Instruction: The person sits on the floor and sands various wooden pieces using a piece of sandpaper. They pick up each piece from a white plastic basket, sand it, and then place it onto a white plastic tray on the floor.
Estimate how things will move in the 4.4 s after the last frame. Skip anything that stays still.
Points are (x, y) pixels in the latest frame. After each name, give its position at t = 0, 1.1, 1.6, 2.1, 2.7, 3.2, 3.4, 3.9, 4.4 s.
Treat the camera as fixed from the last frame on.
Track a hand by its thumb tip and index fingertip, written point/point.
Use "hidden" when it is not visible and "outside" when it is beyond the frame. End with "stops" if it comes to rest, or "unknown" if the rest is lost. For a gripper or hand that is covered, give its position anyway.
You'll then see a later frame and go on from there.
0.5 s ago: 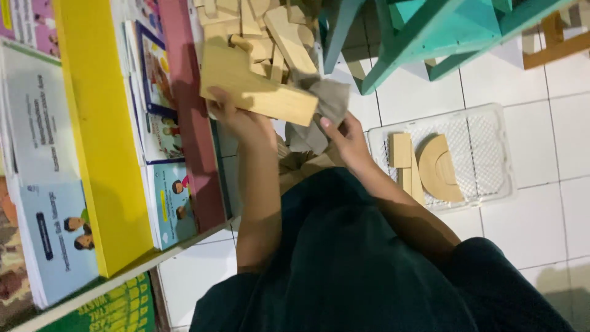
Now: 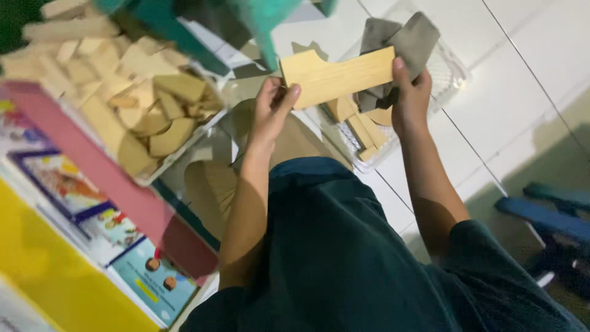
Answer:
long wooden block with curved notch: (337, 77) (491, 73) (475, 70) (459, 76) (454, 92) stops
gray folded sandpaper: (398, 46) (432, 133) (428, 122) (415, 124) (418, 130) (419, 85) (376, 85) (203, 115) (155, 121)
left hand: (301, 92)/(290, 80) (383, 109)/(377, 112) (387, 111)/(384, 107) (382, 115)/(382, 113) (372, 120)/(374, 119) (387, 102)/(372, 91) (364, 87)/(355, 91) (180, 115)/(175, 99) (124, 133)/(124, 122)
right hand: (394, 62)/(399, 57) (426, 124)/(425, 123) (431, 109)/(428, 113) (424, 112)/(419, 116) (421, 131)/(426, 126) (429, 92)/(428, 100) (392, 83)/(385, 77) (224, 102)/(227, 97) (186, 123)/(178, 98)

